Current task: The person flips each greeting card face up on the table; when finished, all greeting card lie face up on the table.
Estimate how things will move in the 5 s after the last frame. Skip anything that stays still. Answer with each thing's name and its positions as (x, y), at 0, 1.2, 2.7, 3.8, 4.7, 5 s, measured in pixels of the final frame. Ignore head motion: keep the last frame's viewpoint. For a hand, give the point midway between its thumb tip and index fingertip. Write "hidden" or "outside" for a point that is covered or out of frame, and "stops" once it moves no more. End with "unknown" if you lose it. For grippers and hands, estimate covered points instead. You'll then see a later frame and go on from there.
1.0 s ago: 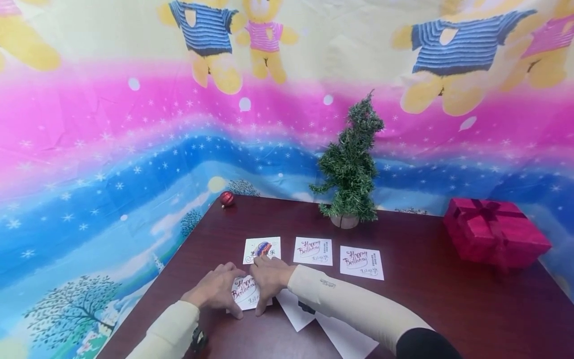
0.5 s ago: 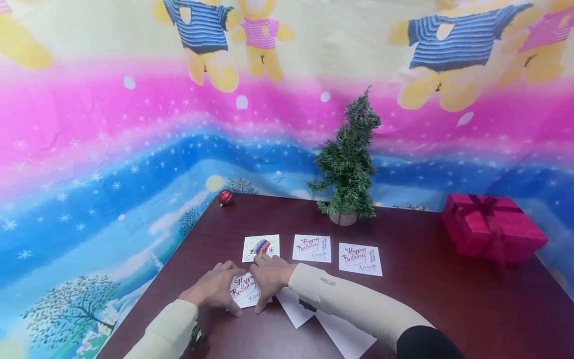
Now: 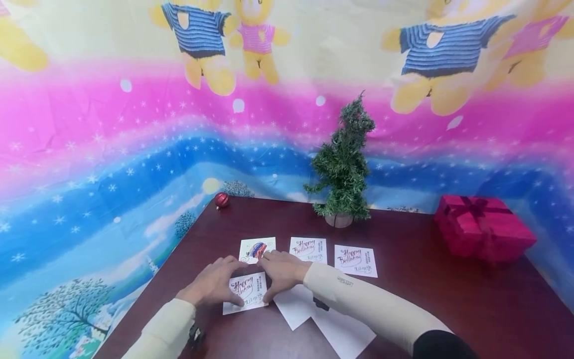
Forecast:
white Happy Birthday card: (294, 307) (297, 306) (301, 302) (297, 289) (296, 278) (297, 276)
left hand: (249, 288) (302, 300) (304, 305) (300, 292) (297, 273) (301, 284)
right hand: (263, 286) (313, 300) (317, 300) (303, 292) (300, 285) (297, 279)

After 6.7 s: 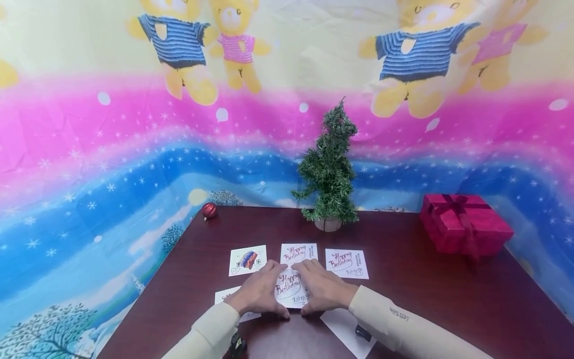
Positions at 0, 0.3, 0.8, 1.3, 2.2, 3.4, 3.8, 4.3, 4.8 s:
white card with colorful cake picture: (348, 329) (348, 329) (348, 329) (348, 329) (352, 326) (358, 319) (357, 316) (347, 297) (347, 287)
left hand: (291, 292) (290, 299) (292, 301) (292, 301) (342, 313) (344, 317) (348, 314) (345, 297) (347, 285)
right hand: (299, 292) (298, 297) (301, 299) (301, 299) (346, 310) (365, 318) (364, 319) (357, 303) (347, 293)

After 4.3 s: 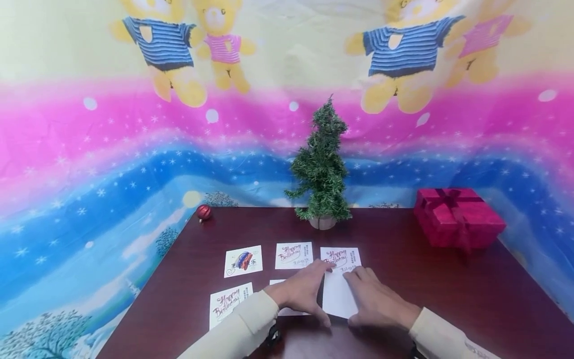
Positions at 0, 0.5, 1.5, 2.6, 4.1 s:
left hand: (338, 295) (340, 283) (336, 290) (334, 295) (336, 306)
right hand: (350, 301) (340, 291) (341, 286) (347, 291) (348, 303)

